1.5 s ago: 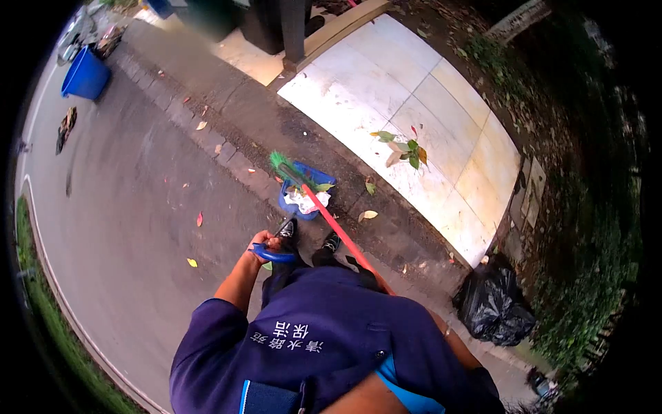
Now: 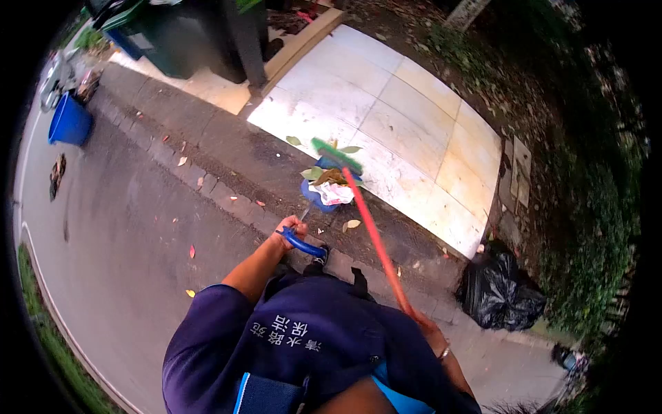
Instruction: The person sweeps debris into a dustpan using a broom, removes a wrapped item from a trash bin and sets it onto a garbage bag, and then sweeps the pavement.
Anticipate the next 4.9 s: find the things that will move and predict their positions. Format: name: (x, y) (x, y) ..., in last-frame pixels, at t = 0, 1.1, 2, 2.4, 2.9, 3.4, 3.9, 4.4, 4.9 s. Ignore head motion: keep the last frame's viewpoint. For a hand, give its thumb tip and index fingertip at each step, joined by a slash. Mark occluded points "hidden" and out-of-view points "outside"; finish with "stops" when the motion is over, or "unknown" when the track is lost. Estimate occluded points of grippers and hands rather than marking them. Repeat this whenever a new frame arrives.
green broom with red handle: (364, 212) (350, 175) (320, 155) (310, 160) (361, 148) (345, 162) (346, 171) (306, 169) (256, 173)
blue long-handled dustpan: (326, 189) (111, 121) hidden outside outside (225, 135) (290, 154) (268, 153) (232, 151)
left hand: (298, 221)/(296, 225) (97, 210)/(106, 199) (100, 8)/(98, 11) (144, 11)/(142, 10) (91, 64)/(91, 68) (172, 161)/(170, 166) (252, 170)/(250, 174) (234, 176)/(232, 179) (209, 163)/(206, 166)
right hand: (410, 321)/(406, 308) (354, 226)/(355, 231) (309, 216)/(309, 220) (299, 227)/(298, 236) (344, 210)/(344, 213) (349, 228)/(352, 221) (343, 235)/(350, 227) (324, 272)/(330, 256) (269, 254)/(274, 244)

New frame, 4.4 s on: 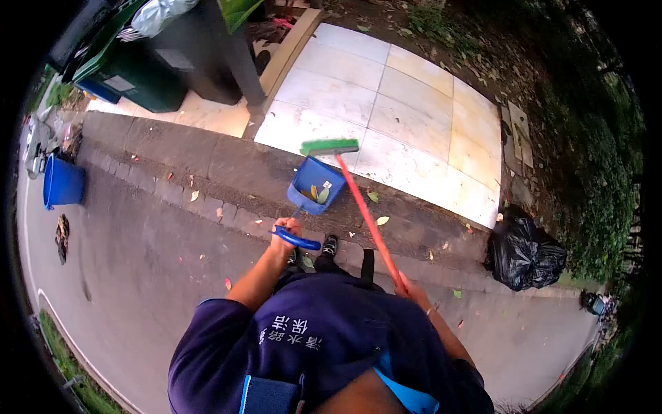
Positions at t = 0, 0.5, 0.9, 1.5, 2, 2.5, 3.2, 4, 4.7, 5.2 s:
green broom with red handle: (359, 199) (312, 214) (367, 243) (352, 281) (403, 302) (388, 298) (364, 309) (290, 315) (210, 241) (122, 238)
blue long-handled dustpan: (314, 188) (273, 192) (288, 201) (337, 230) (354, 251) (346, 255) (315, 246) (261, 256) (215, 250) (158, 184)
left hand: (285, 219)/(285, 223) (250, 209)/(249, 213) (259, 225)/(257, 230) (303, 220)/(301, 226) (320, 252)/(315, 256) (307, 264)/(304, 267) (272, 264)/(271, 267) (238, 249)/(237, 255) (194, 265)/(197, 278) (135, 230)/(137, 235)
right hand: (399, 290)/(400, 274) (351, 290)/(350, 278) (363, 327)/(364, 318) (368, 373)/(369, 358) (383, 363)/(387, 351) (388, 373)/(390, 358) (370, 384)/(372, 373) (299, 390)/(309, 381) (272, 331)/(273, 309) (132, 228)/(132, 222)

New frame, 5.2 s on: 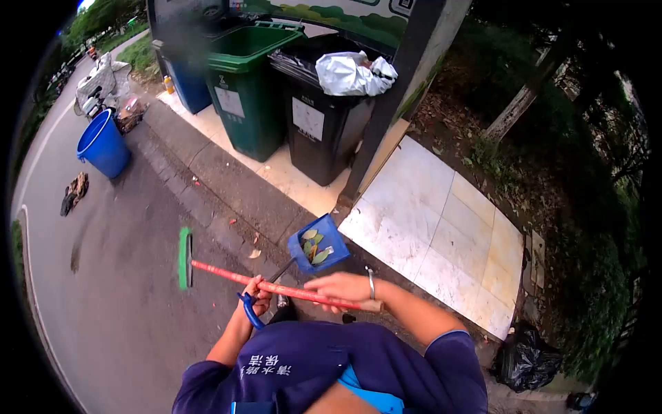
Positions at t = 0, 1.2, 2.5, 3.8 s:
green broom with red handle: (259, 284) (226, 215) (221, 208) (334, 290)
blue long-handled dustpan: (317, 246) (272, 178) (273, 179) (374, 318)
white plastic wrapper with brown slab: (355, 73) (349, 73) (350, 85) (473, 411)
left hand: (258, 277)/(262, 284) (218, 210)/(224, 215) (218, 207)/(223, 206) (331, 277)/(329, 284)
right hand: (327, 288)/(312, 279) (372, 71)/(375, 81) (365, 98)/(364, 95) outside

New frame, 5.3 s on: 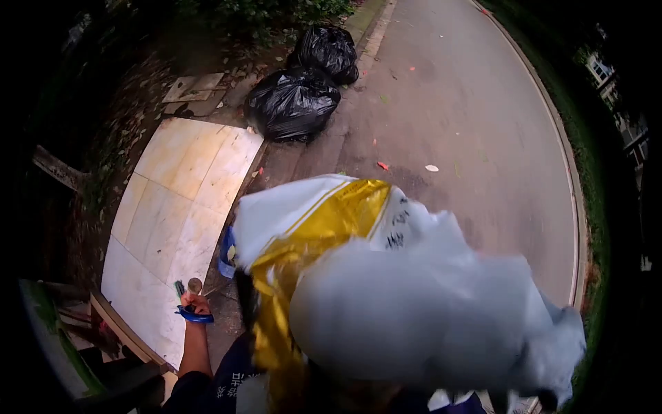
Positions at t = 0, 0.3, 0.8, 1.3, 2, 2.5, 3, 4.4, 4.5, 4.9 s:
green broom with red handle: (190, 291) (210, 246) (243, 210) (256, 169) (284, 152) (285, 159) (282, 164) (282, 160) stops
blue long-handled dustpan: (228, 254) (270, 206) (286, 167) (282, 126) (283, 131) (287, 137) stops
white plastic wrapper with brown slab: (398, 290) (429, 111) (347, 83) (314, 77) (287, 82) (294, 88) (290, 82) (294, 85) stops
left hand: (186, 293)/(187, 299) (211, 253)/(218, 252) (242, 206)/(247, 204) (253, 170)/(257, 162) (278, 158)/(282, 150) (282, 166)/(286, 156) (282, 169)/(286, 160) (282, 166)/(285, 157) (280, 164)/(285, 155) (281, 161)/(286, 152)
right hand: (446, 269)/(445, 269) (452, 124)/(451, 129) (370, 75)/(365, 78) (330, 67)/(325, 70) (296, 69)/(294, 73) (312, 77)/(314, 77) (274, 96)/(274, 93) (303, 87)/(302, 72) stops

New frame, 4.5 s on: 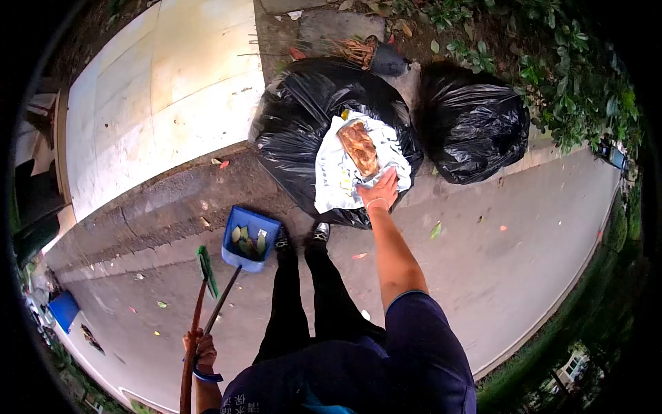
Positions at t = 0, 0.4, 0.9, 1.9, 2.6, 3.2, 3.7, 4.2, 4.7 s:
green broom with red handle: (195, 318) (199, 317) (206, 335) (209, 406) (174, 313) (154, 341) (150, 337) (152, 327) (136, 351)
blue long-handled dustpan: (249, 240) (253, 240) (258, 254) (209, 389) (151, 342) (133, 320) (117, 314) stops
left hand: (187, 334)/(198, 330) (190, 334)/(201, 331) (201, 341)/(210, 344) (199, 396)/(209, 392) (155, 361)/(154, 359) (128, 332)/(128, 334) (110, 318)/(111, 321) (102, 315)/(103, 313) (101, 314)/(103, 313)
right hand: (361, 187)/(395, 168) (362, 179)/(394, 161) (365, 223)/(375, 215) outside (217, 347)/(221, 340) (208, 390)/(206, 382) (182, 372)/(183, 369) (182, 364)/(183, 361) (178, 392)/(177, 386)

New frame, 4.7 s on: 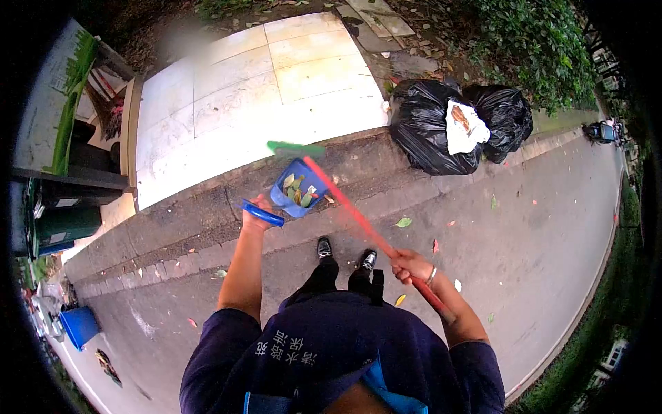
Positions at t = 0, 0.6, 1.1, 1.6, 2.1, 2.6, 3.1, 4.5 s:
green broom with red handle: (346, 204) (448, 272) (417, 298) (406, 288) (335, 322) (337, 293) (365, 352) (266, 398)
blue long-handled dustpan: (298, 190) (307, 231) (316, 282) (312, 285) (294, 293) (267, 285) (269, 293) (247, 367)
left hand: (258, 197)/(260, 197) (250, 264)/(250, 270) (263, 310)/(262, 314) (275, 303)/(275, 308) (266, 302)/(264, 307) (242, 297)/(242, 302) (233, 303)/(232, 307) (229, 367)/(228, 370)
right hand: (393, 262)/(389, 258) (438, 297)/(436, 298) (412, 328)/(411, 328) (402, 316)/(401, 318) (370, 366)/(363, 359) (345, 328)/(347, 326) (363, 389)/(363, 386) outside

